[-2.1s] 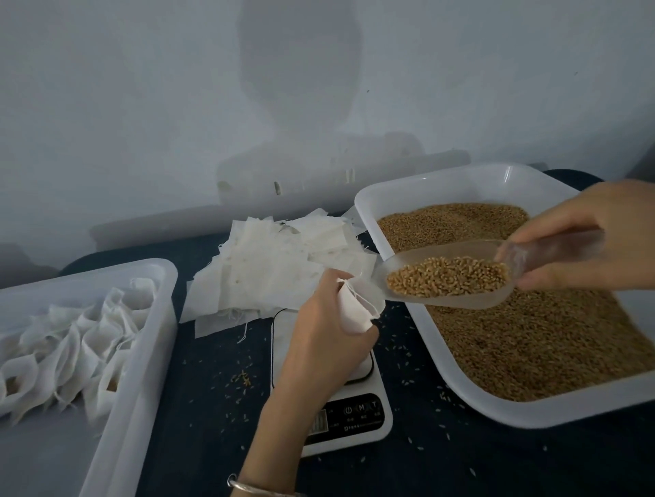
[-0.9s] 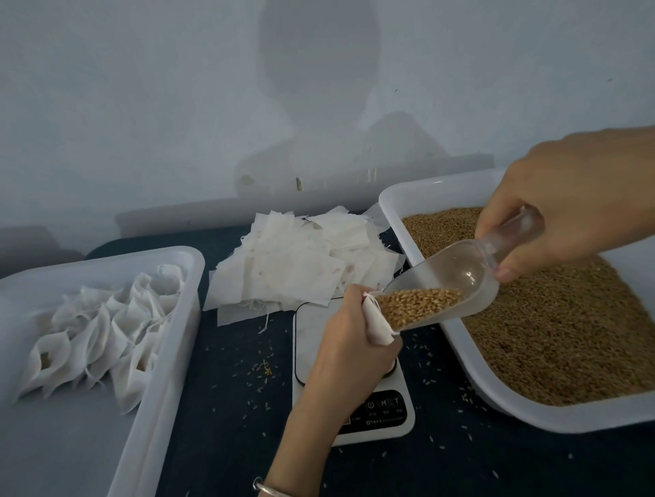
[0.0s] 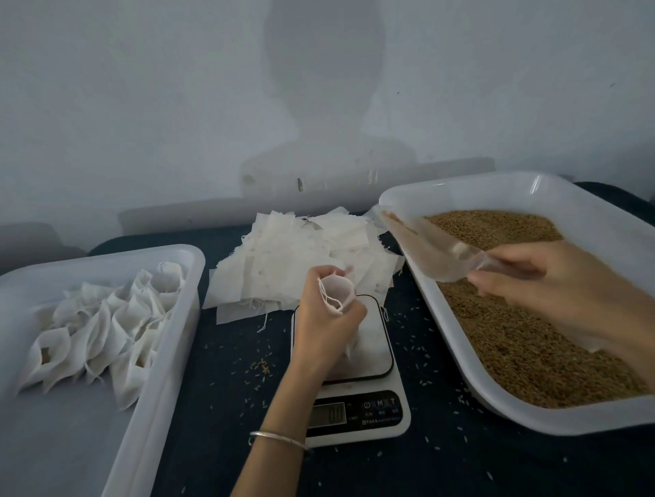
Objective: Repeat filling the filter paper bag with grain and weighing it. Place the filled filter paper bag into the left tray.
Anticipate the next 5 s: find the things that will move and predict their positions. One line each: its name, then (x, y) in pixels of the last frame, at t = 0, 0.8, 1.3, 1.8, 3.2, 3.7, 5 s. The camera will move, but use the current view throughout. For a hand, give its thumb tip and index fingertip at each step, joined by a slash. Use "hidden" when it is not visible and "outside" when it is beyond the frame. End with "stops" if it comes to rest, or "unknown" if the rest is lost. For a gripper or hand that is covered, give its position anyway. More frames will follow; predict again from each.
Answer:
clear plastic scoop: (461, 260) (453, 250) (448, 254) (473, 292) (470, 315) stops
white filter paper bag: (339, 305) (311, 328) (311, 328) (310, 330) (118, 368) stops
white filter paper bag: hidden hidden hidden hidden hidden (386, 224) (356, 318)
left hand: (363, 305)/(348, 274) (221, 292)/(235, 272) (237, 319)/(238, 312) (268, 303)/(283, 326) (153, 309)/(152, 309) (358, 232)/(369, 250) (384, 344)/(376, 363)
right hand: (468, 282)/(463, 287) (455, 273)/(453, 268) (452, 276)/(452, 267) (479, 309)/(486, 281) (316, 258)/(317, 273) (416, 211)/(399, 227) (376, 316)/(362, 313)

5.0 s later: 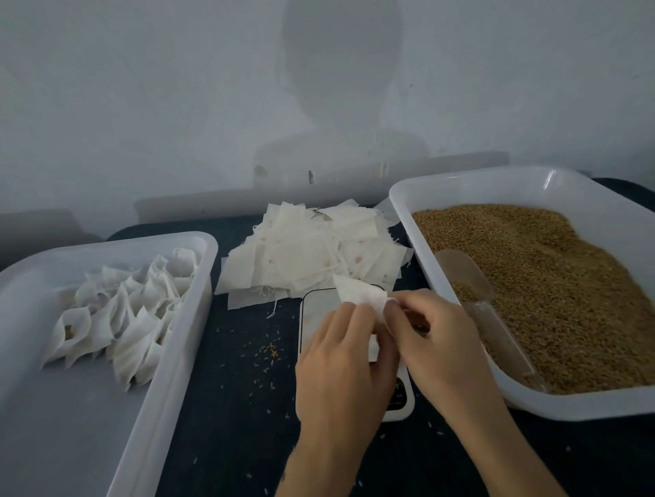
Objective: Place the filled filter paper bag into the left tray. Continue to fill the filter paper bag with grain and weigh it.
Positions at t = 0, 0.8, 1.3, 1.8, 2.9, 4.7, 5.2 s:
clear plastic scoop: (481, 307) (481, 307) (478, 301) (587, 322) (502, 274) (469, 235) (501, 257)
white filter paper bag: (363, 302) (374, 341) (405, 350) (395, 347) (354, 325) (331, 307) (328, 315)
left hand: (390, 327)/(382, 346) (395, 344)/(397, 313) (426, 350)/(414, 330) (415, 352)/(403, 325) (374, 333)/(360, 300) (342, 297)/(333, 275) (353, 296)/(297, 238)
right hand: (382, 301)/(369, 298) (380, 323)/(364, 333) (467, 331)/(499, 331) (614, 312)/(619, 321) (552, 285)/(519, 251) (511, 206)/(471, 204) (512, 288)/(519, 291)

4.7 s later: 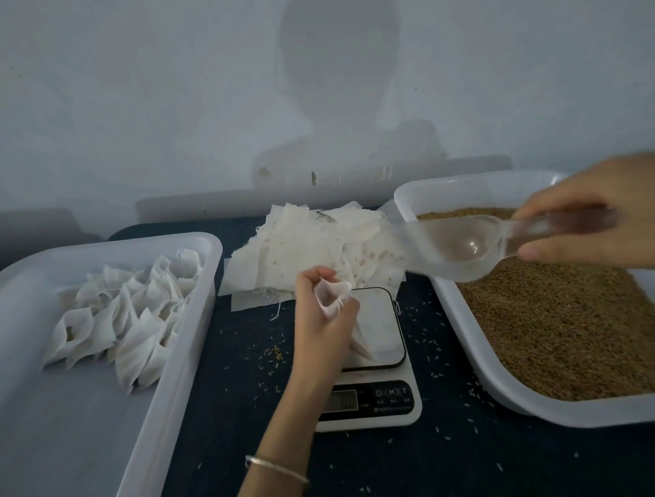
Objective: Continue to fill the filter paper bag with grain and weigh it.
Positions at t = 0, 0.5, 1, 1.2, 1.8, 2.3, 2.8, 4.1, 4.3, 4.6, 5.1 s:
clear plastic scoop: (486, 241) (509, 262) (508, 278) (504, 279) (519, 319) (511, 289) (544, 285) (453, 271) stops
white filter paper bag: (338, 310) (336, 319) (315, 346) (315, 346) (314, 343) (346, 317) (357, 311) stops
left hand: (350, 301)/(342, 279) (364, 300)/(305, 240) (234, 297)/(234, 260) (227, 298)/(243, 276) (278, 352)/(285, 372) (338, 268)/(337, 287) (340, 270)/(342, 276) (346, 273)/(350, 280) stops
right hand: (534, 212)/(486, 210) (520, 293)/(528, 296) (518, 303)/(524, 297) (515, 302)/(522, 298) (541, 332)/(552, 342) (523, 286)/(541, 293) (557, 307)/(560, 303) (477, 281)/(468, 270) (477, 285)/(461, 261) (469, 282)/(468, 273) (468, 281)/(467, 274)

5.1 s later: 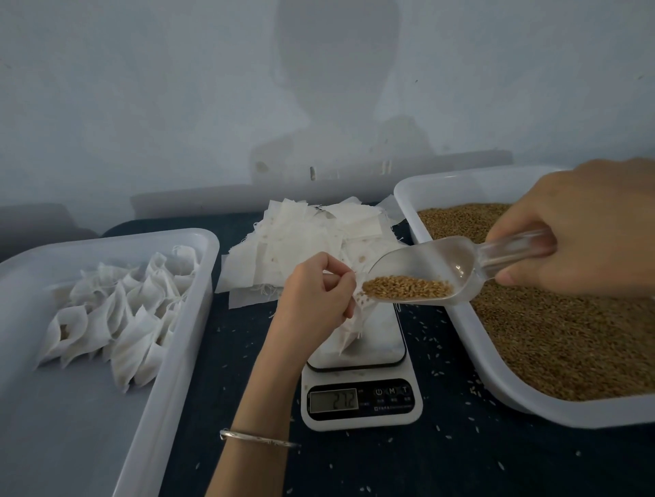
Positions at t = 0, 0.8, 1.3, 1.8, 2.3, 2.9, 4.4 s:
clear plastic scoop: (455, 267) (454, 268) (462, 260) (501, 249) (488, 263) (487, 264) (487, 269)
white filter paper bag: (354, 313) (354, 314) (351, 304) (378, 316) stops
left hand: (348, 273)/(352, 280) (349, 273)/(353, 280) (335, 265)/(340, 270) (343, 253)/(343, 260) (250, 278)/(260, 288) (236, 290)/(244, 300) (240, 298)/(248, 306)
right hand: (472, 280)/(470, 272) (464, 277)/(465, 268) (498, 285)/(478, 278) (516, 279)/(519, 261) (504, 294)/(505, 281) (506, 293)/(513, 265) (517, 288)/(515, 271)

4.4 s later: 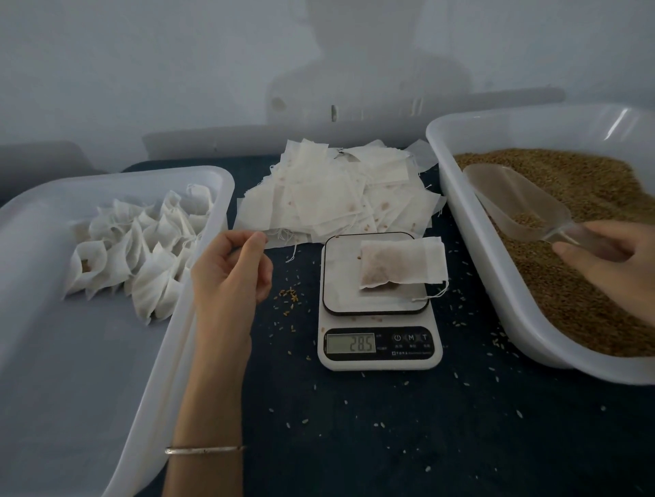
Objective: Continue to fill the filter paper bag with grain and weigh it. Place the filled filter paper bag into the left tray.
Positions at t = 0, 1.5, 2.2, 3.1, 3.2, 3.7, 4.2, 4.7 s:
clear plastic scoop: (534, 212) (541, 218) (538, 228) (567, 236) stops
white filter paper bag: (401, 262) (421, 262) (367, 216) (136, 290) (125, 286) stops
white filter paper bag: hidden hidden hidden hidden hidden (348, 208) (387, 127) (441, 90)
left hand: (257, 235)/(265, 244) (453, 287)/(434, 217) (366, 174)/(373, 184) (163, 277)/(154, 261) (186, 242)/(180, 236) (331, 218)/(336, 219) (347, 203)/(348, 200) (352, 258)/(367, 254)
right hand: (564, 237)/(562, 220) (551, 246)/(558, 240) (547, 254)/(556, 237) (421, 148)/(417, 142) (378, 173)/(372, 165) (343, 178)/(349, 186) (378, 133)/(374, 154) (433, 108)/(409, 115)

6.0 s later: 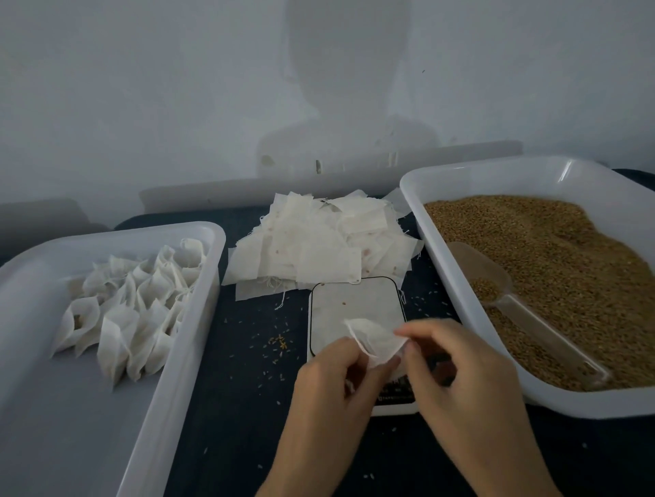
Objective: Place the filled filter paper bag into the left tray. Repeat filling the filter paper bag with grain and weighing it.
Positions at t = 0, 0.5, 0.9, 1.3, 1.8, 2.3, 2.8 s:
clear plastic scoop: (509, 300) (509, 300) (509, 300) (509, 300) (543, 260) (513, 291) (480, 252)
white filter paper bag: (376, 343) (381, 353) (391, 375) (408, 350) (418, 325) (394, 328) (401, 330)
left hand: (401, 353)/(379, 385) (397, 370)/(393, 356) (402, 388)/(396, 328) (419, 351)/(414, 341) (430, 334)/(423, 310) (422, 329)/(411, 325) (423, 342)/(414, 327)
right hand: (396, 346)/(387, 332) (395, 349)/(399, 345) (392, 371)/(386, 385) (464, 300)/(443, 302) (545, 262)/(567, 278) (519, 297)/(527, 307) (483, 254)/(499, 269)

